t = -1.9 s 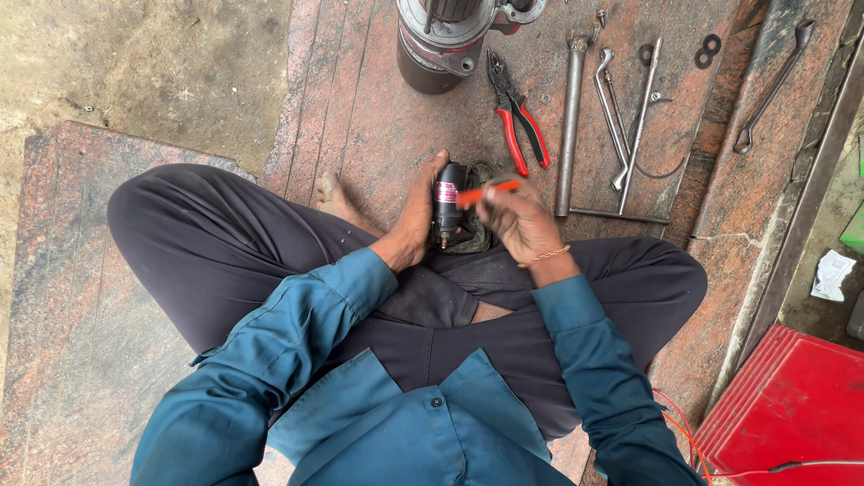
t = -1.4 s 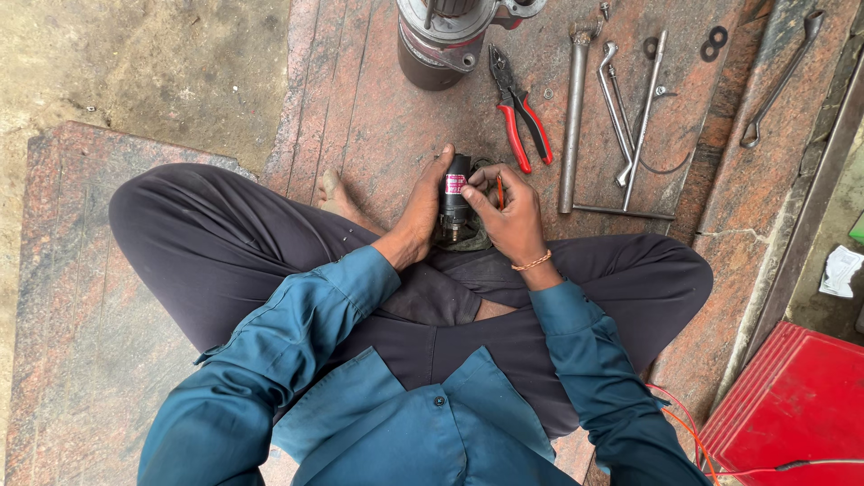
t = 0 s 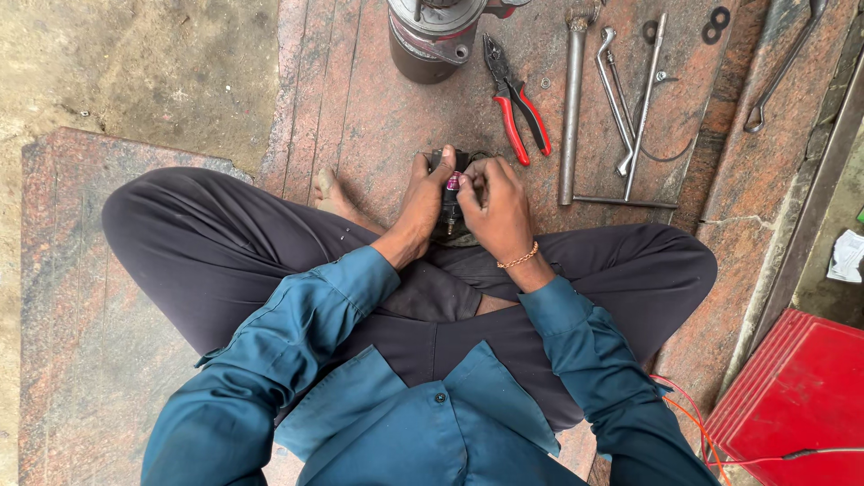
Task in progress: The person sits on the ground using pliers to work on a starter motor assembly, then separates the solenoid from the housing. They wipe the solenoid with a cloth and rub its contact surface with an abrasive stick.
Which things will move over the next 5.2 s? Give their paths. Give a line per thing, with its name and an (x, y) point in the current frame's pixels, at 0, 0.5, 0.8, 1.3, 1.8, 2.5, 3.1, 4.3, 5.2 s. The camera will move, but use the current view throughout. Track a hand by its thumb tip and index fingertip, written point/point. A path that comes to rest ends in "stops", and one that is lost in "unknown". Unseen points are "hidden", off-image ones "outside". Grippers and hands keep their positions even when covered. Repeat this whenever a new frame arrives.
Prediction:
black cylindrical solenoid: (452, 194) (428, 164) (432, 169) (446, 177) (450, 170) (448, 186) (452, 187) (455, 158) (461, 182)
orange abrasive stick: hidden (423, 267) (536, 175) (474, 211) (475, 200) (477, 186) (502, 168) (326, 118) (481, 166)
pink and white sticker label: (454, 181) (405, 264) (508, 196) (395, 189) (283, 181) (297, 195) stops
left hand: (449, 148)/(447, 161) (401, 123)/(431, 149) (403, 126)/(437, 152) (421, 136)/(454, 165) (432, 143)/(457, 158) (425, 138)/(458, 167) (426, 139)/(460, 162) (432, 163)/(459, 179) (441, 138)/(481, 168)
right hand: (463, 180)/(473, 175) (416, 260)/(423, 244) (517, 170)/(513, 182) (503, 132)/(498, 142) (199, 46)/(230, 49) (452, 184)/(465, 160) (476, 164)/(487, 150) (298, 111)/(287, 100) (486, 175)/(489, 163)

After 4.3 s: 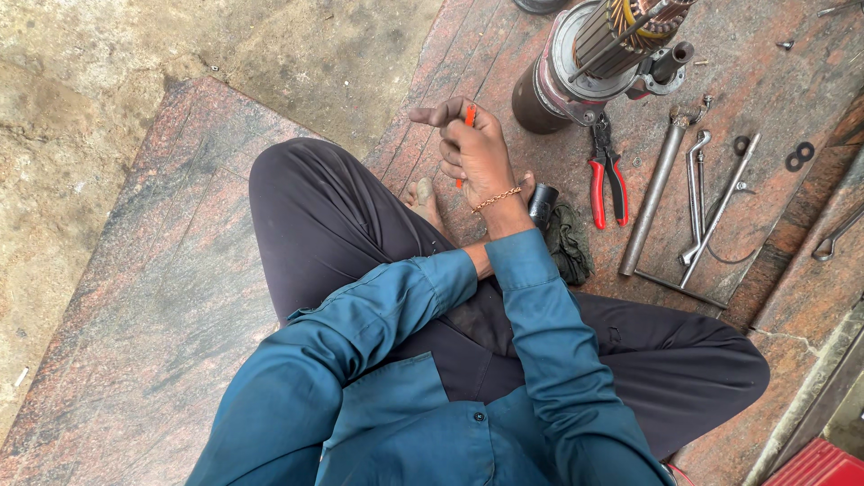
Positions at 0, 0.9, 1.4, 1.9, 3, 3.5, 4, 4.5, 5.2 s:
black cylindrical solenoid: (541, 207) (551, 230) (545, 233) (546, 232) (553, 226) stops
orange abrasive stick: (466, 142) (579, 222) (563, 234) (554, 239) (559, 236) (563, 235) (567, 235) (560, 242) (570, 232)
left hand: (519, 205)/(537, 226) (548, 186)/(572, 223) (538, 193)/(562, 233) (540, 194)/(557, 211) (542, 197)/(548, 214) (546, 189)/(542, 218) (555, 200)/(551, 189) (543, 192)/(539, 212) (544, 187)/(540, 215)
right hand: (445, 129)/(439, 118) (581, 231)/(587, 221) (574, 234)/(579, 229) (571, 236)/(578, 242) (569, 236)/(574, 230) (588, 236)/(593, 231) (578, 237)/(580, 227) stops

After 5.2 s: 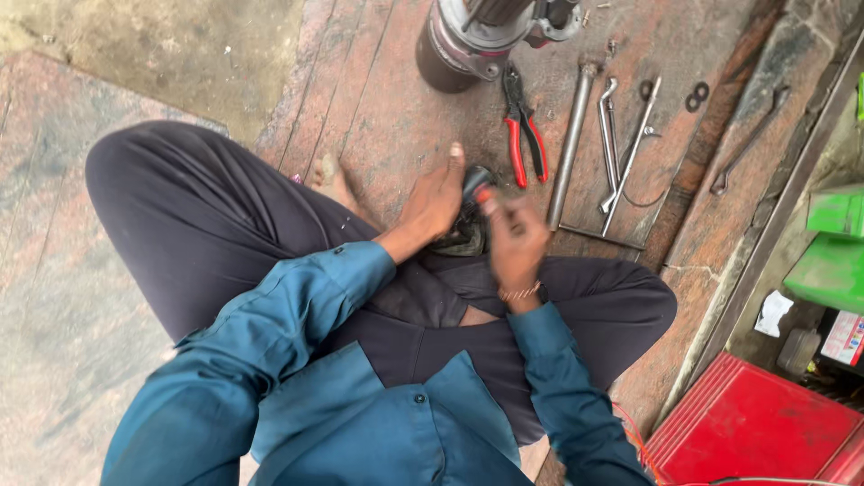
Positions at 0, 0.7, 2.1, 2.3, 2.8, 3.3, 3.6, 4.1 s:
left hand: (454, 153)/(457, 182) (453, 147)/(454, 163) (449, 145)/(470, 194) (450, 150)/(470, 181) (457, 157)/(471, 194) (448, 165)/(472, 198) stops

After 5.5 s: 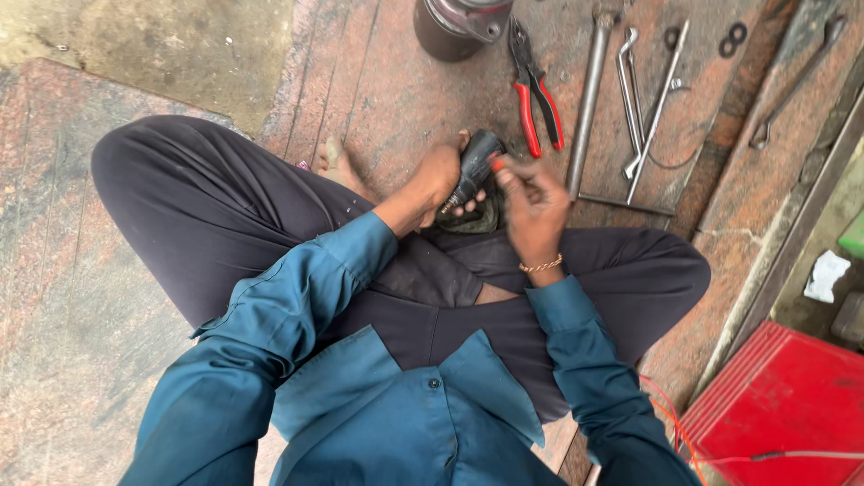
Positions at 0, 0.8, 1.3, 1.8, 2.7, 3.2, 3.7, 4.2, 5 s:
black cylindrical solenoid: (473, 169) (475, 170) (478, 166) (476, 168) (470, 170) (469, 171) (471, 172) (469, 173) (468, 146)
orange abrasive stick: (498, 165) (494, 167) (497, 170) (500, 166) (486, 178) (492, 156) (485, 163) (477, 170) hidden
olive green cloth rag: (475, 216) (475, 216) (475, 216) (475, 216) (475, 216) (475, 216) (475, 216) (475, 216) (503, 172)
left hand: (460, 131)/(489, 170) (462, 131)/(485, 166) (464, 129)/(491, 168) (467, 143)/(493, 168) (463, 145)/(488, 176) (457, 139)/(484, 172) (446, 120)/(475, 157) (453, 129)/(483, 178) (446, 103)/(452, 117)
right hand: (499, 180)/(499, 180) (501, 175)/(502, 167) (500, 176)/(502, 172) (505, 176)/(504, 168) (501, 177)/(500, 178) (490, 172)/(490, 168) (496, 166)/(495, 159) (497, 166)/(497, 171) (558, 172)/(548, 147)

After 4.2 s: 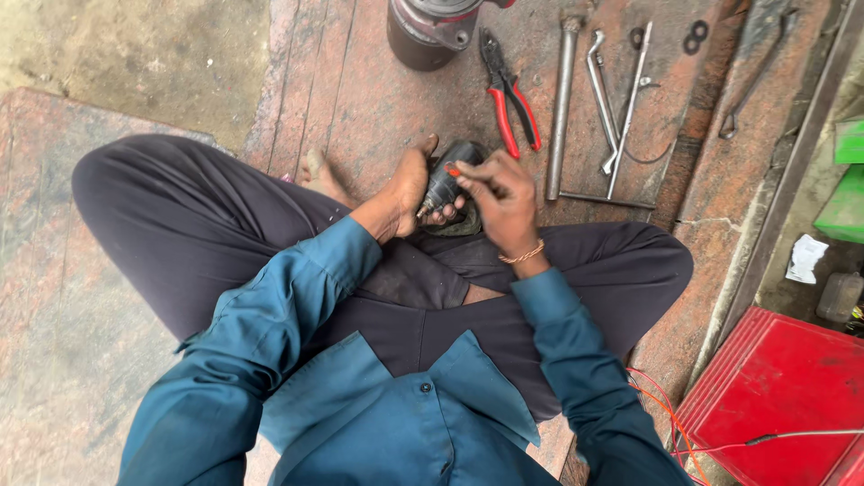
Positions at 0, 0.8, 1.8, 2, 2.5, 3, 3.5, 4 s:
black cylindrical solenoid: (450, 177) (446, 150) (441, 170) (475, 157) (467, 159) (496, 205) (451, 165) (456, 171)
orange abrasive stick: (456, 173) hidden (524, 164) stops
olive green cloth rag: (459, 220) (479, 175) (466, 168) (495, 165) (479, 185) (505, 257) (469, 202) (474, 236)
left hand: (431, 135)/(463, 181) (421, 109)/(430, 123) (422, 101)/(434, 130) (467, 119)/(468, 141) (482, 148)/(473, 143) (487, 175)/(506, 165) (466, 146)/(459, 142) (448, 112)/(446, 77)
right hand: (475, 167)/(475, 172) (534, 170)/(523, 146) (456, 222)/(481, 181) (460, 196)/(508, 159) (447, 203)/(457, 168) (531, 207)/(487, 187) (450, 190)/(476, 165) (493, 160)/(470, 161)

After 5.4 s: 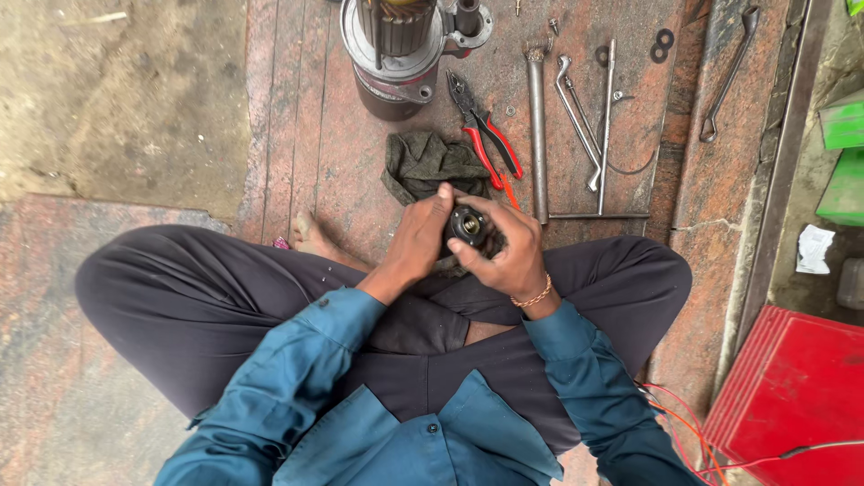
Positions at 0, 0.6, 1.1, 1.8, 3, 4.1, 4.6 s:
black cylindrical solenoid: (468, 227) (439, 213) (450, 219) (445, 215) (447, 219) (437, 206) (441, 210)
orange abrasive stick: (510, 193) (510, 193) (510, 193) (510, 193) hidden (520, 206) (535, 213)
left hand: (445, 184)/(459, 211) (455, 199)/(456, 199) (483, 235)/(456, 202) (481, 234)/(454, 200) (482, 239)/(455, 202) (473, 220)/(446, 190) (475, 227)/(447, 191)
right hand: (456, 239)/(464, 198) (512, 213)/(524, 200) (512, 215)/(520, 209) (515, 214)/(528, 204) (521, 222)/(530, 196) (533, 236)/(526, 170) (526, 212)/(541, 177)

